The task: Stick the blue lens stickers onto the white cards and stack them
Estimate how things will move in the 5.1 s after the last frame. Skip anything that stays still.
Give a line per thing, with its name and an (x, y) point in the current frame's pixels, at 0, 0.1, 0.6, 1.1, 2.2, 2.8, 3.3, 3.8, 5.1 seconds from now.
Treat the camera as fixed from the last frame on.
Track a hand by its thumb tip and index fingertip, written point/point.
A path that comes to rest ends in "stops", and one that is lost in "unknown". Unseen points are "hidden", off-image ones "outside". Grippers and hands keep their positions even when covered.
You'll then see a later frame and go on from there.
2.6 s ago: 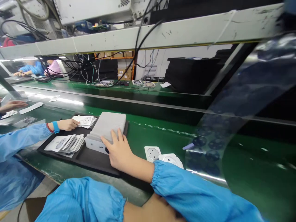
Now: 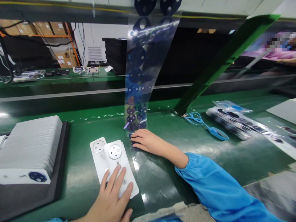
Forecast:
round blue lens sticker: hidden hidden hidden (142, 140) (116, 152) (118, 154) stops
clear film strip of blue stickers: (141, 81) (140, 81) (140, 81) (142, 82) (125, 95) stops
left hand: (131, 207)/(133, 186) (128, 204)/(132, 186) (122, 204)/(133, 186) (123, 205)/(133, 186) (133, 213)/(135, 188) stops
right hand: (133, 146)/(130, 142) (134, 149)/(130, 142) (135, 149)/(132, 143) (137, 142)/(142, 145) (119, 149)/(120, 138) (118, 150)/(121, 138) stops

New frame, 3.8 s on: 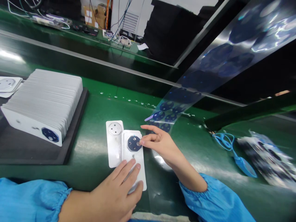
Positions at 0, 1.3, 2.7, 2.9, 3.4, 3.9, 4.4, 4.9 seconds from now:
white card: (134, 160) (134, 160) (134, 160) (135, 161) (128, 120) (26, 132) (29, 131) (29, 131)
round blue lens sticker: (134, 144) (133, 144) (135, 144) (136, 144) (145, 100) (43, 138) stops
clear film strip of blue stickers: (199, 80) (199, 80) (199, 80) (199, 80) (199, 80) (199, 80) (199, 80) (240, 58)
left hand: (136, 206)/(142, 184) (136, 204)/(142, 183) (136, 204)/(142, 186) (135, 205)/(142, 187) (133, 200)/(149, 185) (135, 207)/(135, 186) (122, 184)/(140, 175) (122, 186)/(142, 176)
right hand: (139, 141)/(140, 128) (139, 142)/(140, 129) (140, 143)/(135, 130) (138, 149)/(136, 135) (136, 98)/(145, 79) (36, 142)/(40, 140) (152, 125)/(145, 116) (158, 137)/(152, 124)

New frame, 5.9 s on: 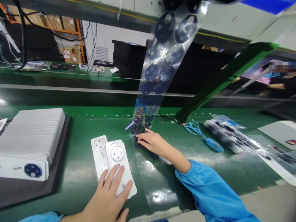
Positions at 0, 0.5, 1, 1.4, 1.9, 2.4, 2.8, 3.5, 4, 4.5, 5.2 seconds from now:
round blue lens sticker: hidden hidden hidden hidden hidden hidden hidden hidden (138, 139) (135, 136) (128, 141)
clear film strip of blue stickers: (154, 85) (153, 87) (152, 87) (153, 89) (152, 88) (151, 86) (149, 87) (150, 88) (150, 87) (146, 94) (146, 94)
right hand: (138, 141)/(137, 144) (139, 147)/(133, 138) (136, 143)/(134, 138) (140, 145)/(134, 140) (138, 145)/(134, 138) (136, 144)/(132, 136) (135, 144)/(133, 138) (133, 142)/(128, 136) (133, 141)/(131, 138) (139, 138)/(139, 141) (131, 139)/(128, 138)

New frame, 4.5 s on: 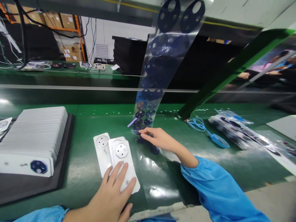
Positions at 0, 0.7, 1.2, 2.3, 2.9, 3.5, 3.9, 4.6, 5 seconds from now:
round blue lens sticker: (138, 133) (131, 138) (122, 151) stops
left hand: (120, 202)/(136, 181) (123, 202)/(136, 181) (123, 203)/(138, 179) (134, 207)/(138, 180) (134, 207)/(139, 180) (134, 207)/(138, 180) (134, 207)/(138, 181) (135, 206)/(138, 180) (124, 203)/(138, 179)
right hand: (142, 135)/(141, 138) (133, 135)/(131, 135) (124, 144)/(126, 149) stops

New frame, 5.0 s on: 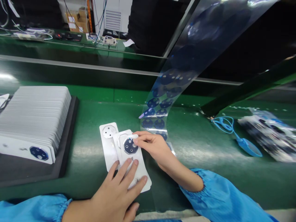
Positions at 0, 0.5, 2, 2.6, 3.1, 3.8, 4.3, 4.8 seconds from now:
white card: (135, 163) (135, 163) (16, 149) (18, 152) stops
white card: hidden hidden (126, 150) (130, 161) (129, 160) (129, 160) (129, 160) (130, 156)
round blue lens sticker: (131, 146) (130, 145) (39, 153) (34, 157) stops
round blue lens sticker: hidden hidden hidden hidden hidden (171, 153) (156, 146) (127, 132)
clear film strip of blue stickers: (177, 75) (177, 75) (177, 75) (159, 76) (163, 73) (173, 91) stops
left hand: (129, 199)/(146, 179) (128, 199)/(147, 179) (134, 185)/(136, 170) (151, 214)/(158, 209) (177, 181)/(173, 157) (172, 157)/(165, 166) (149, 161)/(148, 155) (147, 174)/(138, 157)
right hand: (133, 141)/(134, 144) (129, 141)/(135, 135) (38, 158)/(46, 138) (161, 147)/(157, 135) (175, 153)/(168, 153) (187, 149)/(172, 141) (160, 138)/(155, 137) (127, 126)/(125, 124)

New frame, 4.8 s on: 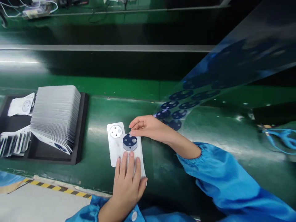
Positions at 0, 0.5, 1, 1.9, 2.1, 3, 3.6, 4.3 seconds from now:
left hand: (145, 176)/(140, 160) (147, 175)/(139, 160) (137, 168)/(140, 159) stops
right hand: (130, 136)/(130, 130) (131, 141)/(131, 136) stops

